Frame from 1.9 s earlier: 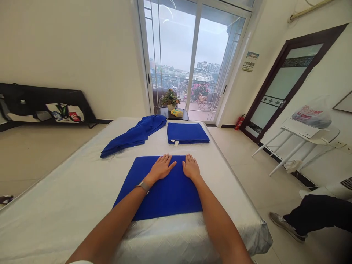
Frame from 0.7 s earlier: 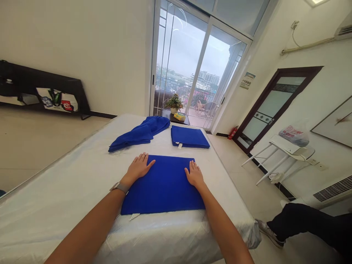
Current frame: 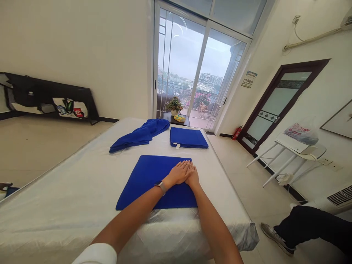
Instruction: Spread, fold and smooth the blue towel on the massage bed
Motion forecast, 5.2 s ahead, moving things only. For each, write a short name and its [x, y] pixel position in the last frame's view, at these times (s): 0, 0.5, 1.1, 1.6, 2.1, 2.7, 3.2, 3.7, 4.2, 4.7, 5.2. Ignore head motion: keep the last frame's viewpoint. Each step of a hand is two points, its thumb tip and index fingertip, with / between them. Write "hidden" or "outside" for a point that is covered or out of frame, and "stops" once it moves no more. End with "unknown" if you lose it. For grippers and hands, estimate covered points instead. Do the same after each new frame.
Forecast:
blue towel with white tag: [161, 179] [161, 179] [161, 179] [161, 179] [161, 179] [161, 179] [161, 179] [161, 179] [162, 180] [163, 176] [157, 168]
left hand: [190, 173]/[189, 164] [154, 166]/[149, 158] [152, 165]/[146, 158] [150, 165]/[146, 158] [148, 167]/[144, 159] [190, 165]/[191, 160] [153, 162]/[152, 156] [145, 155]/[145, 154] [143, 155]/[144, 155] [142, 148]/[142, 148] [128, 139]/[127, 136]
right hand: [184, 170]/[186, 162] [185, 167]/[188, 162] [211, 184]/[203, 167] [184, 160]/[184, 155] [184, 163]/[187, 158] [185, 166]/[186, 158] [185, 164]/[188, 158] [193, 159]/[192, 157] [192, 158]/[191, 158] [195, 151]/[194, 152] [206, 148]/[205, 148]

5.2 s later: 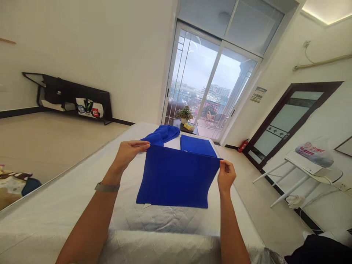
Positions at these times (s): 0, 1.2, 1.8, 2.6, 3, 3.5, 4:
blue towel with white tag: [178, 177] [172, 181] [172, 181] [169, 183] [168, 182] [172, 179] [172, 179]
left hand: [151, 145]/[149, 142] [157, 155]/[155, 155] [156, 155]/[155, 154] [155, 155]/[154, 154] [154, 154]/[152, 155] [188, 167]/[187, 164] [165, 162]/[162, 157]
right hand: [223, 160]/[220, 161] [200, 163]/[198, 163] [199, 163]/[196, 160] [191, 167]/[194, 163] stops

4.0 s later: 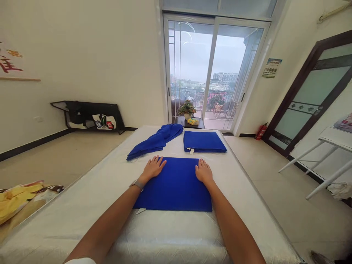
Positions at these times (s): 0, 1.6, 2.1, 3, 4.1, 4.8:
right hand: [197, 166]/[200, 160] [197, 173]/[201, 167] [198, 174]/[201, 167] [199, 182]/[203, 174] [199, 185]/[202, 176] [197, 200]/[201, 187]

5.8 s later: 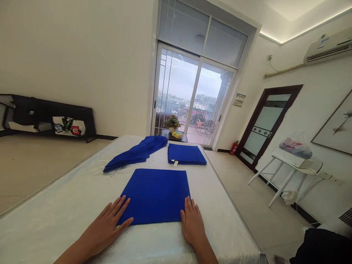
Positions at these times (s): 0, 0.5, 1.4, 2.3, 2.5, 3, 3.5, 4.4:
left hand: [133, 220]/[135, 197] [128, 221]/[126, 200] [180, 212]/[182, 196] [139, 218]/[138, 198] unknown
right hand: [183, 209]/[186, 198] [183, 209]/[187, 198] [183, 211]/[187, 199] [180, 197]/[185, 187] [180, 192]/[185, 184] stops

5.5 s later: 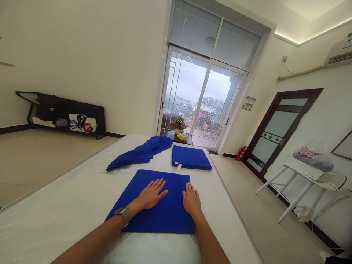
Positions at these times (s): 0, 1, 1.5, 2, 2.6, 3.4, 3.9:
left hand: [167, 192]/[166, 182] [148, 186]/[144, 177] [137, 177]/[134, 172] [187, 184]/[188, 179] [145, 176]/[139, 170] [146, 175]/[140, 170] [161, 182]/[157, 173]
right hand: [184, 191]/[187, 184] [183, 180]/[187, 176] [183, 182]/[187, 176] [183, 185]/[185, 177] [183, 182]/[187, 176] [184, 183]/[187, 177] [183, 189]/[187, 182]

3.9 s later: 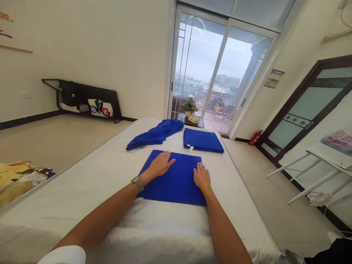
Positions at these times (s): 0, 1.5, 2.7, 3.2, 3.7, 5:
left hand: [174, 162]/[171, 153] [167, 165]/[162, 157] [178, 160]/[175, 154] [165, 158]/[159, 151] [165, 158]/[160, 151] [160, 168]/[156, 159]

